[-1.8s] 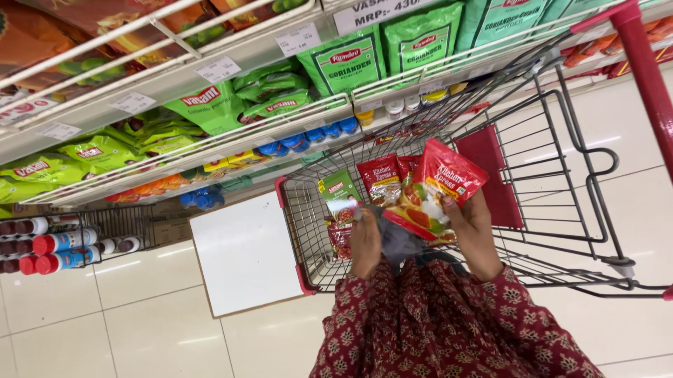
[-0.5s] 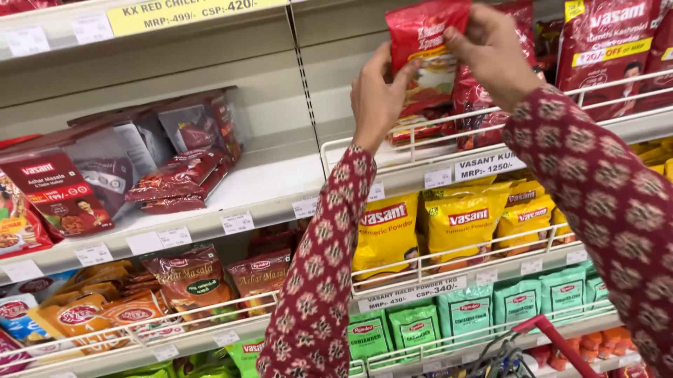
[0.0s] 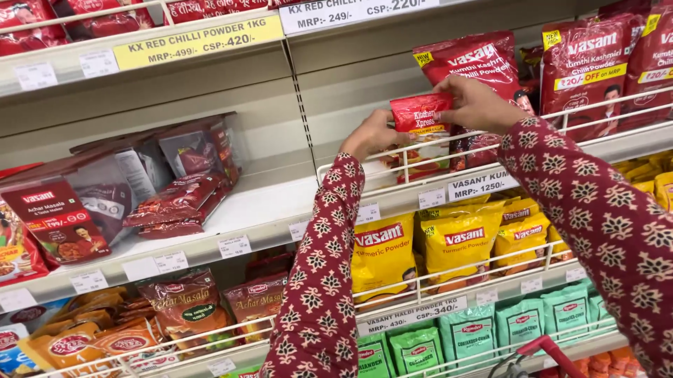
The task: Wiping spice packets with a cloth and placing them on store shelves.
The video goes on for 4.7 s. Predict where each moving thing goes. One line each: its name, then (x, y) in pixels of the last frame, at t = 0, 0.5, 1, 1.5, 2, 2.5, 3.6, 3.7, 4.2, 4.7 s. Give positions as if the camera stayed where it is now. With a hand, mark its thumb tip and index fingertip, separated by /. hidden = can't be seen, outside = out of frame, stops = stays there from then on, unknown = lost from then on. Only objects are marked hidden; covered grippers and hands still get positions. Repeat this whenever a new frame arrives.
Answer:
left hand: (413, 137)/(410, 126) (424, 144)/(405, 123) (427, 324)/(420, 311) outside outside outside outside outside outside outside
right hand: (436, 117)/(437, 94) (442, 130)/(435, 100) (459, 322)/(464, 327) outside outside outside outside outside outside outside

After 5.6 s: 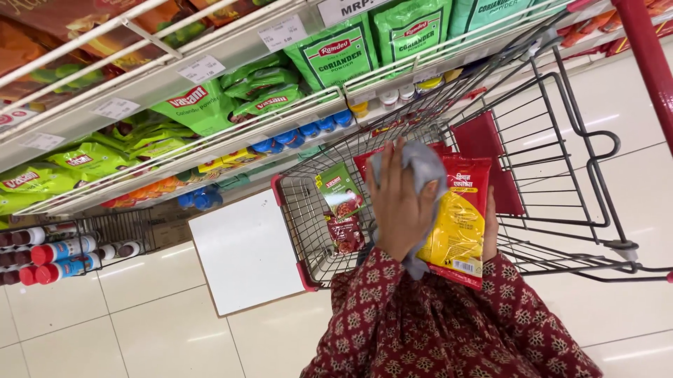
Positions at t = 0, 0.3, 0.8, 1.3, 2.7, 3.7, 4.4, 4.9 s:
grey cloth: (419, 184) (426, 220) (408, 198) (396, 211) stops
red Kitchen Xpress spice packet: (454, 220) (447, 195) (447, 222) (443, 198) outside outside hidden hidden
left hand: (430, 182)/(417, 164) (482, 251)/(466, 230) (416, 176)/(398, 168) (409, 203)/(411, 178) outside outside unknown
right hand: (495, 189)/(457, 186) (489, 189)/(448, 181) (482, 190)/(439, 188) (475, 175)/(446, 162) unknown

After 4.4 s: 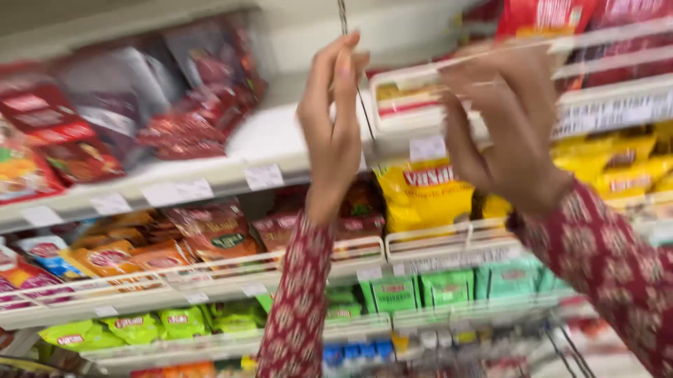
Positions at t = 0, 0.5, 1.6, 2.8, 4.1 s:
left hand: (344, 63)/(353, 37) (412, 363)/(406, 347) outside (454, 371)/(437, 337) outside
right hand: (449, 96)/(449, 86) (490, 355)/(487, 343) outside outside outside/(488, 377)

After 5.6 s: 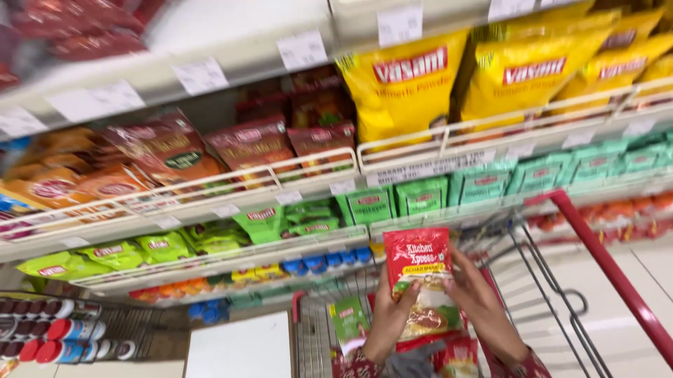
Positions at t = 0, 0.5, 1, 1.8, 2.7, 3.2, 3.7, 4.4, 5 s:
grey cloth: (412, 362) (412, 362) (412, 362) (412, 362) (412, 362) (412, 362) (410, 307) (403, 315) (408, 294)
red Kitchen Xpress spice packet: (423, 283) (373, 160) outside outside outside hidden hidden hidden hidden
red Kitchen Xpress spice packet: hidden hidden hidden hidden hidden (449, 314) (449, 314) (450, 312) (435, 300)
left hand: (418, 283)/(403, 253) (357, 178)/(325, 119) outside outside (358, 202)/(359, 179) (385, 314)/(377, 302) (404, 321)/(404, 318) (392, 328)/(384, 310) (403, 302)/(397, 286)
right hand: (446, 282)/(448, 246) (412, 206)/(418, 132) outside outside (524, 154)/(528, 154) (460, 288)/(457, 272) (461, 306)/(447, 288) (458, 303)/(452, 295) (457, 292)/(453, 283)

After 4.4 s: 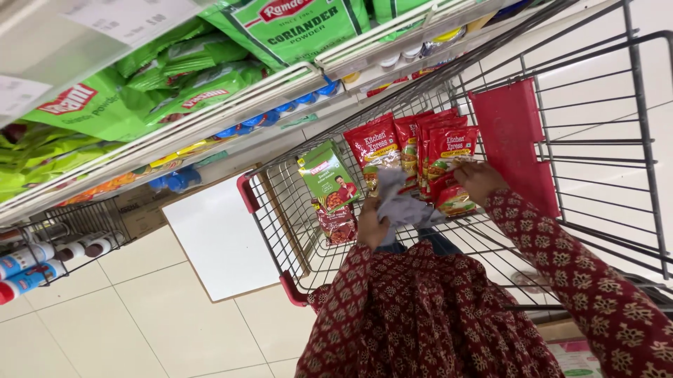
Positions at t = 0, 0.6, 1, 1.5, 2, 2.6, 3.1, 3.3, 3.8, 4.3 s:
grey cloth: (400, 205) (398, 214) (359, 240) (388, 253) (387, 264) (376, 278) (355, 249) (411, 205) (433, 300) (382, 273)
red Kitchen Xpress spice packet: (454, 194) (435, 214) (407, 248) (425, 255) (430, 247) (419, 219) (420, 258) (427, 255) (418, 250) (425, 224)
left hand: (389, 218)/(378, 201) (393, 222)/(385, 200) (358, 215)/(350, 200) (443, 244)/(409, 210) (423, 239)/(393, 210) (455, 289)/(438, 268) (324, 229)/(356, 207) (377, 223)/(407, 213) (410, 259)/(423, 245) (360, 232)/(365, 204)
right hand: (464, 179)/(458, 171) (465, 192)/(460, 182) (465, 204)/(426, 198) (463, 224)/(417, 205) (459, 219)/(435, 204) (484, 202)/(430, 192) (473, 217)/(432, 222) (462, 222)/(448, 207) (457, 211)/(438, 198) (466, 186)/(444, 169)

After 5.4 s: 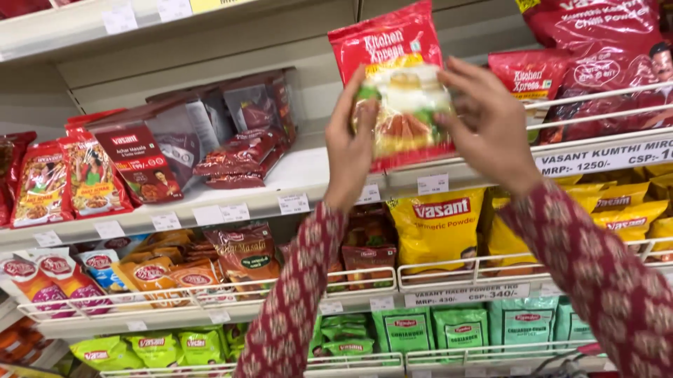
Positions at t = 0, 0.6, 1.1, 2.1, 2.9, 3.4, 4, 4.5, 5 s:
red Kitchen Xpress spice packet: (394, 89) (417, 118) (414, 119) hidden hidden hidden hidden hidden hidden
left hand: (373, 101)/(359, 70) (411, 108)/(398, 110) (366, 73)/(370, 69) outside outside outside outside outside outside
right hand: (436, 118)/(437, 74) (430, 111)/(426, 103) (423, 87)/(425, 69) outside outside outside outside outside outside

